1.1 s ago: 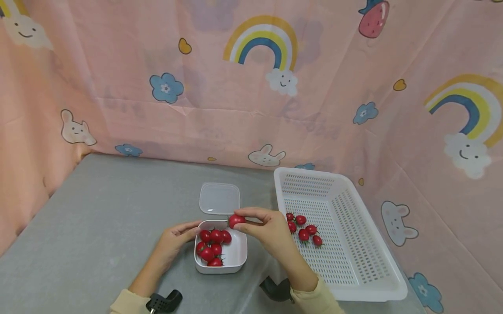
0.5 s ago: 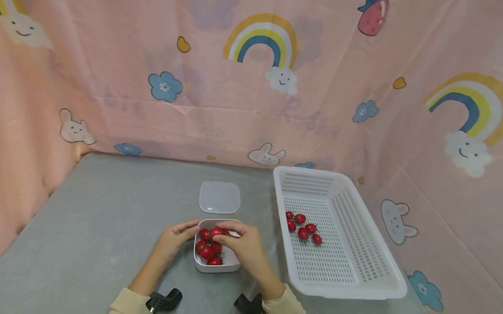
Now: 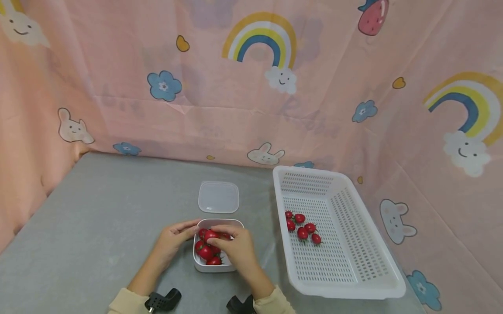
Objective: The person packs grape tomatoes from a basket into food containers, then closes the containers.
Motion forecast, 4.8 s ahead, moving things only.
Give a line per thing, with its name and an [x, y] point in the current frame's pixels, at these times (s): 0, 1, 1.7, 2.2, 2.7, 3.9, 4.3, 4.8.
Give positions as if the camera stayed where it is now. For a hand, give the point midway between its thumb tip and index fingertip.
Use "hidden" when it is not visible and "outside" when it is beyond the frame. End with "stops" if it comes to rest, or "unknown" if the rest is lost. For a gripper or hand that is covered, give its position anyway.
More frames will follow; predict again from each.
red grape tomato: [299, 218] [299, 218] [299, 218] [299, 218] [299, 218] [299, 218] [299, 213] [300, 193]
right hand: [217, 233] [221, 231] [268, 205] [299, 194] [308, 198] [304, 213] [306, 208] [308, 190]

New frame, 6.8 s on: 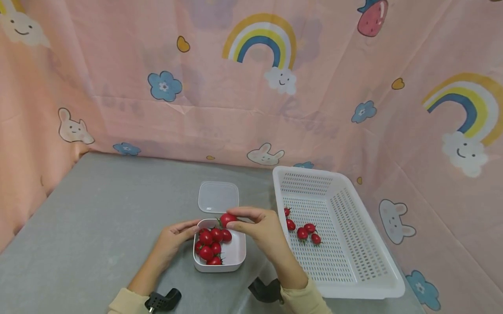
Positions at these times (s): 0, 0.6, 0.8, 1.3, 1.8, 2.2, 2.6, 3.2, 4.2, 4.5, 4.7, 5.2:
red grape tomato: [228, 221] [214, 234] [211, 238] [211, 248] stops
red grape tomato: [287, 211] [287, 211] [287, 211] [287, 211] [287, 211] [287, 211] [287, 211] [287, 211] [286, 207] [295, 188] [291, 183] [261, 195]
right hand: [236, 216] [221, 231] [218, 235] [216, 244] [237, 215] [278, 187] [296, 186] [297, 202] [292, 202] [301, 186] [300, 179] [270, 191]

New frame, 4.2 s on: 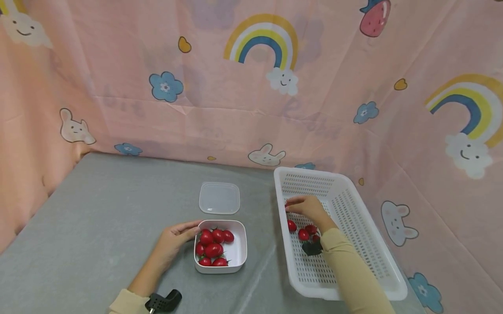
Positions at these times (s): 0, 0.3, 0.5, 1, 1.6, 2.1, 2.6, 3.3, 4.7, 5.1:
red grape tomato: [288, 208] [297, 189] [292, 184] [262, 197] [231, 219] [218, 234] [217, 243] [222, 245] stops
right hand: [293, 203] [303, 187] [301, 180] [271, 193] [239, 213] [224, 230] [223, 240] [221, 245] [290, 192] [302, 195]

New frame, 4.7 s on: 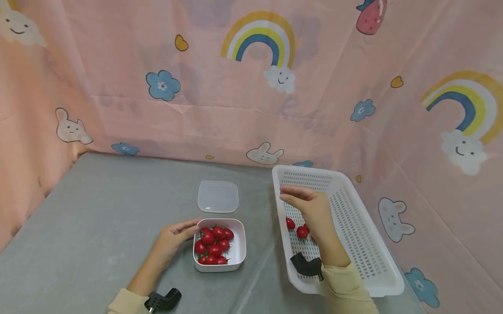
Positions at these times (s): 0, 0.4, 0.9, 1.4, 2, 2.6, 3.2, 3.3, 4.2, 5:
red grape tomato: [290, 224] [290, 224] [290, 224] [290, 224] [290, 223] [294, 201] [283, 192] [279, 192] [247, 207] [230, 236]
right hand: [288, 190] [300, 193] [301, 201] [295, 212] [294, 218] [300, 196] [291, 188] [287, 189] [253, 205] [236, 231]

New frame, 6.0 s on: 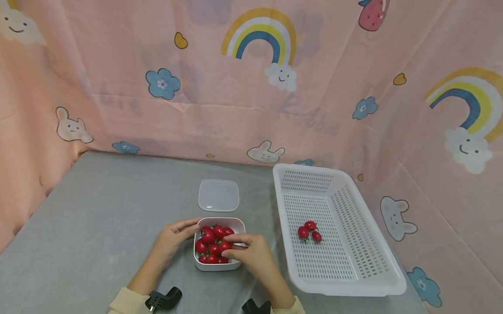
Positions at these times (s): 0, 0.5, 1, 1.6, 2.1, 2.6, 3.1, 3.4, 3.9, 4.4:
red grape tomato: [225, 249] [227, 251] [236, 256] stops
right hand: [230, 244] [230, 246] [237, 229] [269, 203] [299, 197] [315, 202] [315, 209] [313, 219] stops

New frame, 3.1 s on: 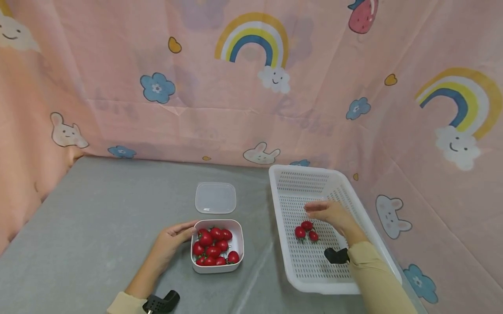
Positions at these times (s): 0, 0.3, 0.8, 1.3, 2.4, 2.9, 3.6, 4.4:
red grape tomato: [307, 225] [306, 223] [305, 224] [305, 224] [267, 194] [244, 205] [226, 218] [222, 244]
right hand: [311, 209] [309, 218] [311, 219] [310, 222] [274, 191] [251, 202] [233, 213] [228, 240]

